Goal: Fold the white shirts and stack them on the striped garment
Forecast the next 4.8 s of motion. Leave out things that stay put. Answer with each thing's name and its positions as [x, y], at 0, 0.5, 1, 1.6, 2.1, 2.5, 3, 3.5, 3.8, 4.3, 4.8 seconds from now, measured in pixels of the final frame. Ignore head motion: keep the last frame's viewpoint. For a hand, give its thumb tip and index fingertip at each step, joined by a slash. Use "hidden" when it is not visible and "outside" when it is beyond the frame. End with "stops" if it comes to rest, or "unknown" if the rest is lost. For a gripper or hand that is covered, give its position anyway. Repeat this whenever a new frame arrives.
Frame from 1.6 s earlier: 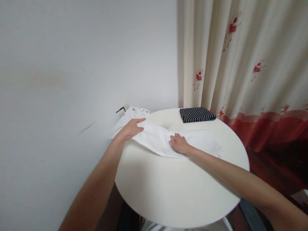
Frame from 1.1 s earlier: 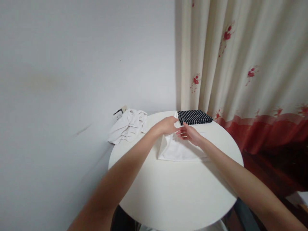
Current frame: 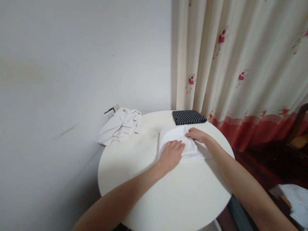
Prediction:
white shirt: [182, 142] [186, 141] [195, 144] [193, 146] [191, 149] [186, 150] stops
left hand: [182, 154]/[185, 146] [169, 150]/[178, 140] [170, 152]/[183, 141] [179, 138]/[180, 129] [177, 129]/[178, 132] [175, 133]/[175, 132] [175, 134]/[175, 135] [175, 134]/[176, 133] [186, 143]/[189, 136] [176, 136]/[176, 135] [183, 153]/[188, 148]
right hand: [184, 137]/[186, 137] [193, 133]/[194, 133] [207, 138]/[208, 138] [209, 144]/[207, 144] [206, 144]/[203, 144] [200, 143]/[198, 142] [202, 137]/[203, 133] [182, 142]/[182, 134] [186, 143]/[184, 134] [192, 139]/[193, 133] [192, 139]/[193, 132]

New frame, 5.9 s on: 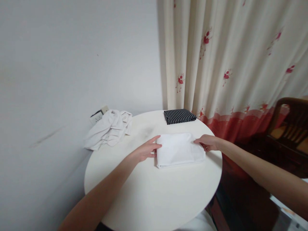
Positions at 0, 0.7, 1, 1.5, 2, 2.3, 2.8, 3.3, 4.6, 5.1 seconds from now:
white shirt: [180, 150] [186, 131] [186, 115] [181, 106] [179, 114] stops
left hand: [163, 146]/[160, 136] [169, 133]/[165, 127] [171, 118]/[166, 111] [172, 107]/[168, 102] [172, 114]/[168, 109] [171, 114]/[168, 109] [178, 116]/[177, 112] [164, 110]/[162, 109] [155, 134]/[155, 126] [142, 134]/[145, 133]
right hand: [192, 143]/[197, 144] [193, 120]/[191, 121] unknown

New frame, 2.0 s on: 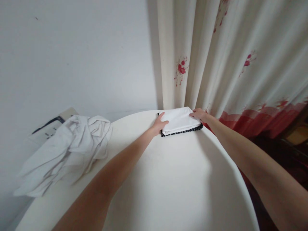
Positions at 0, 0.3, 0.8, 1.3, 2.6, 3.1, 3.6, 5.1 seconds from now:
white button-up shirt: [68, 151] [68, 151] [68, 151] [68, 151] [68, 151] [68, 151] [68, 151] [70, 163]
left hand: [170, 121]/[164, 112] [168, 121]/[164, 112] [178, 122]/[177, 115] [158, 115]/[156, 112] [144, 157]/[144, 143] [123, 160]/[128, 156] [72, 162]/[75, 152] [100, 164]/[110, 148]
right hand: [188, 116]/[189, 115] [190, 116]/[191, 114] [177, 114]/[178, 110] [203, 106]/[201, 110] [197, 135]/[195, 133] [190, 140]/[187, 138] [188, 140]/[186, 140] [184, 144]/[181, 143]

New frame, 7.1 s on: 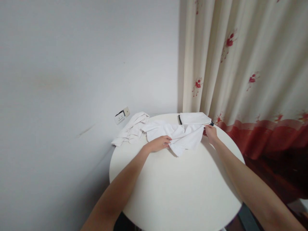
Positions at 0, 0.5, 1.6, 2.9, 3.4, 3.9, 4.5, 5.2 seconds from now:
white button-up shirt: [176, 136] [195, 136] [165, 146] [186, 167] [182, 160] [184, 160] [179, 150] [178, 144]
left hand: [170, 146]/[172, 147] [200, 158]/[196, 159] [158, 160]/[166, 159] [167, 128]/[167, 131] [158, 125]/[157, 122] [163, 121]/[162, 117] [154, 112]/[155, 111] [181, 138]/[185, 137]
right hand: [204, 127]/[203, 126] [211, 97]/[210, 97] [192, 142]/[187, 141] [194, 115]/[195, 117] [190, 114]/[192, 113] [198, 123]/[199, 126] [201, 103]/[200, 106] [188, 144]/[186, 137]

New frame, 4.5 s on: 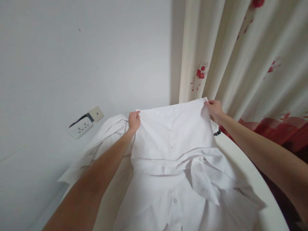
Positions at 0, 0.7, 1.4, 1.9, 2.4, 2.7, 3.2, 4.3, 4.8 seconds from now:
white button-up shirt: [176, 173] [176, 178] [175, 187] [180, 217] [182, 227] outside outside stops
left hand: [138, 115]/[141, 112] [180, 164]/[186, 161] [71, 165]/[73, 162] outside outside outside outside outside outside
right hand: [205, 103]/[204, 106] [193, 182]/[188, 167] [269, 138]/[266, 141] outside outside outside outside outside outside

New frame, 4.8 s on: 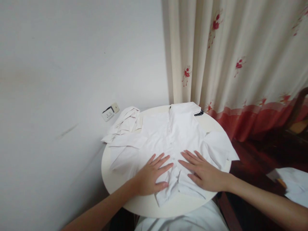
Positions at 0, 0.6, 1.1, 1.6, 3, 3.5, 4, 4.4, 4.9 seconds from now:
white button-up shirt: [171, 148] [171, 148] [171, 150] [169, 151] [168, 153] [171, 153] [171, 152] [172, 153] [175, 152]
left hand: [165, 187]/[173, 166] [162, 173]/[168, 159] [137, 147]/[140, 142] [128, 127]/[123, 133] [139, 134]/[142, 130] [142, 138]/[147, 136] [142, 151]/[146, 147] [140, 143]/[144, 137] [139, 142]/[141, 140]
right hand: [191, 177]/[179, 162] [176, 173]/[170, 158] [177, 172]/[170, 158] [176, 162]/[171, 153] [185, 118]/[184, 118] [200, 117]/[199, 117] [205, 130]/[205, 126] [197, 101]/[197, 102] [187, 101]/[187, 101]

